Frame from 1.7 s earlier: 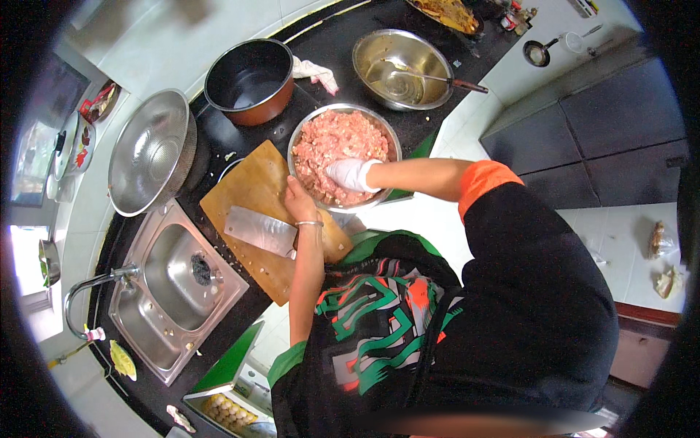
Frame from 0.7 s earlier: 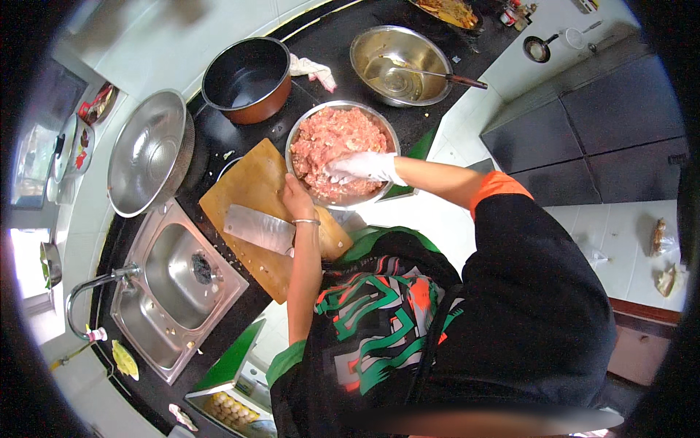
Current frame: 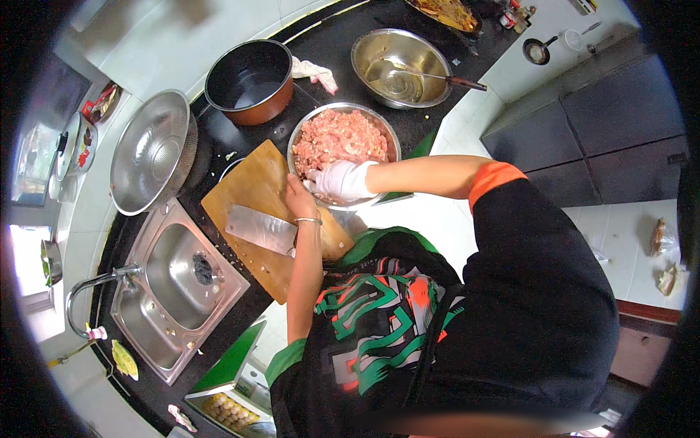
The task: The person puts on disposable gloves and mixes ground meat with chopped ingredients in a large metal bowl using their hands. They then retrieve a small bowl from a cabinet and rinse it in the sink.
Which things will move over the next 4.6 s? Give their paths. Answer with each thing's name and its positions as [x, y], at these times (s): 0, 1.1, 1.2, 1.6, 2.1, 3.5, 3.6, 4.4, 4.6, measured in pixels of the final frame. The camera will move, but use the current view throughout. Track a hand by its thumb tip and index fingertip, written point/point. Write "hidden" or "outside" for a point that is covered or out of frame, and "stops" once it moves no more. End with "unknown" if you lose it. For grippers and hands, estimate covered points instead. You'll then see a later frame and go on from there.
pink ground meat mixture: [342, 148] [338, 156] [339, 154] [340, 153] [339, 153] [339, 164] [343, 163] [341, 157] [342, 163]
right hand: [324, 191]/[313, 184] [345, 164]/[330, 149] [342, 166]/[332, 149] [336, 177]/[333, 169] [344, 172]/[345, 166] [296, 150]/[306, 151] [294, 141]/[305, 145] [329, 176]/[328, 169] [308, 162]/[314, 146]

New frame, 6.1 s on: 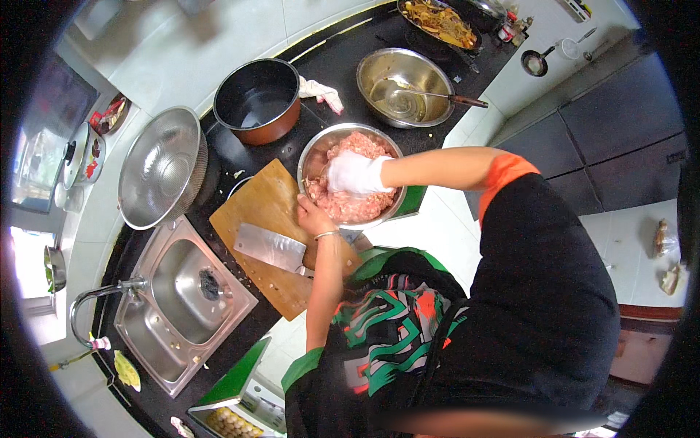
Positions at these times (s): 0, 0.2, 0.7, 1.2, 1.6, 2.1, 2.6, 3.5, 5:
right hand: [345, 188]/[335, 182] [362, 198]/[349, 192] [341, 179]/[335, 178] [331, 182]/[331, 178] [353, 195]/[351, 187] [344, 159]/[338, 152] [326, 174]/[330, 168] [371, 149]/[371, 152] [354, 160]/[342, 150]

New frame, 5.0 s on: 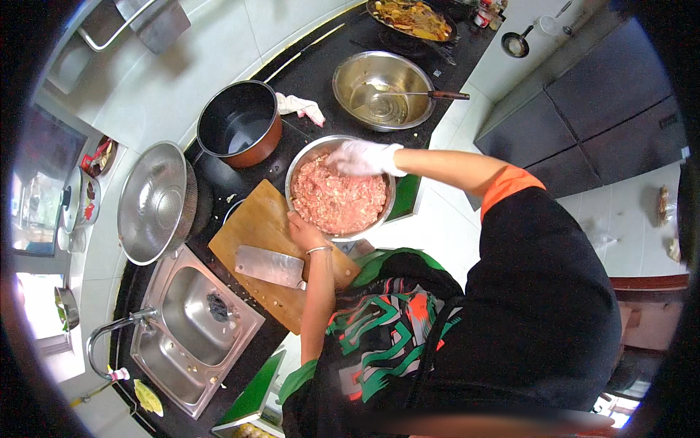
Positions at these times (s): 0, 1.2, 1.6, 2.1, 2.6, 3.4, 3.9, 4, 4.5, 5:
right hand: [342, 171]/[330, 162] [334, 190]/[326, 182] [330, 195]/[324, 195] [320, 199]/[316, 197] [319, 201]/[317, 197] [344, 160]/[337, 175] [329, 209]/[323, 198] [322, 209]/[318, 199] [355, 172]/[358, 169] [322, 167]/[322, 169]

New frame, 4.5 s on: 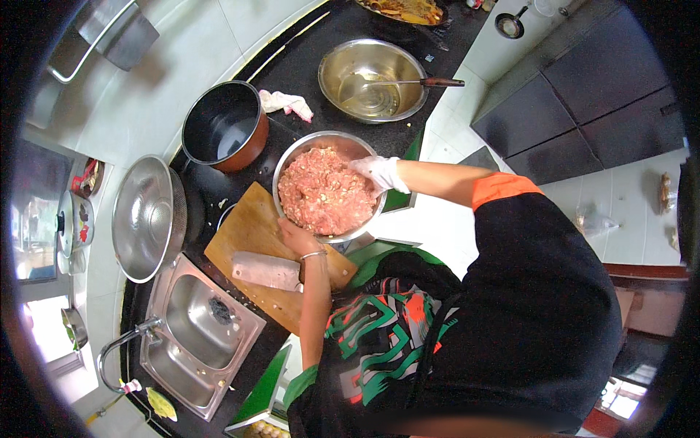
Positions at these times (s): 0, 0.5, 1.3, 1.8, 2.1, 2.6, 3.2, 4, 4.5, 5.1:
right hand: [341, 170]/[345, 165] [306, 169]/[307, 170] [343, 170]/[342, 168] [332, 176]/[331, 173] [327, 203]/[315, 188] [343, 202]/[339, 198] [329, 207]/[328, 198] [301, 168]/[308, 170] [321, 199]/[314, 188] [324, 179]/[321, 177]

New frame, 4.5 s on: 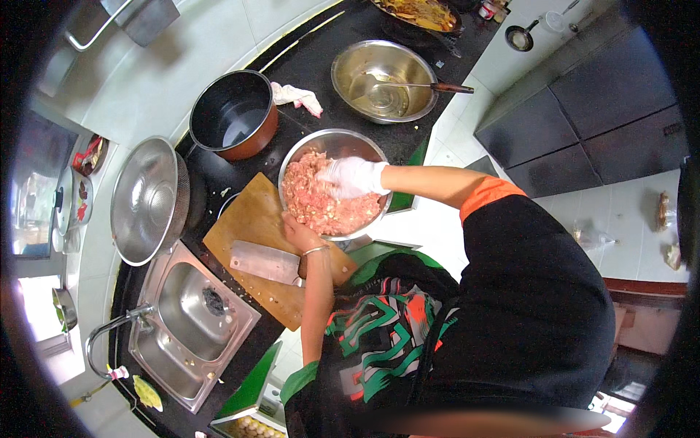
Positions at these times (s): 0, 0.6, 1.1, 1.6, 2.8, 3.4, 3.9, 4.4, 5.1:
right hand: [329, 192]/[322, 181] [332, 173]/[329, 171] [326, 185]/[325, 179] [351, 186]/[340, 174] [324, 156]/[316, 161] [342, 204]/[331, 190] [342, 172]/[327, 168] [324, 179]/[315, 168] [328, 163]/[319, 164]

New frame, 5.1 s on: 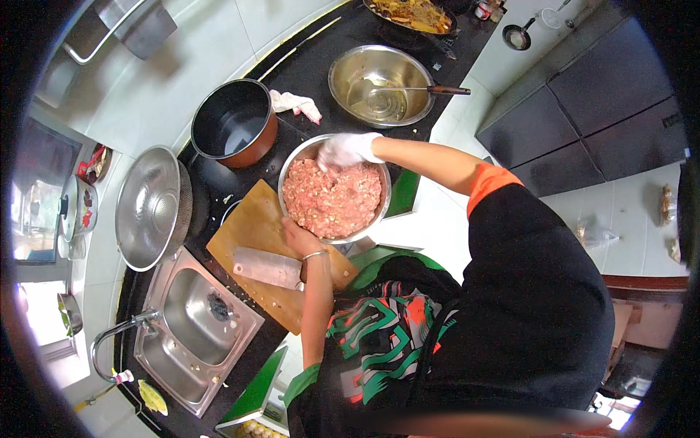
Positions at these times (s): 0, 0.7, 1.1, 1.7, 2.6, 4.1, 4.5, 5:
pink ground meat mixture: [331, 197] [330, 199] [331, 195] [333, 191] [332, 192] [332, 191] [333, 191] [323, 209]
left hand: [283, 218]/[298, 214] [285, 217]/[298, 210] [285, 216]/[294, 206] [287, 214]/[296, 205] [285, 216]/[299, 208] [285, 215]/[300, 208] [290, 210]/[306, 208] [292, 206]/[309, 205]
right hand: [327, 169]/[319, 169] [333, 200]/[322, 187] [334, 204]/[320, 192] [336, 229]/[342, 225] [338, 210]/[332, 207] [345, 203]/[315, 190] [363, 195]/[350, 190] [343, 188]/[336, 193]

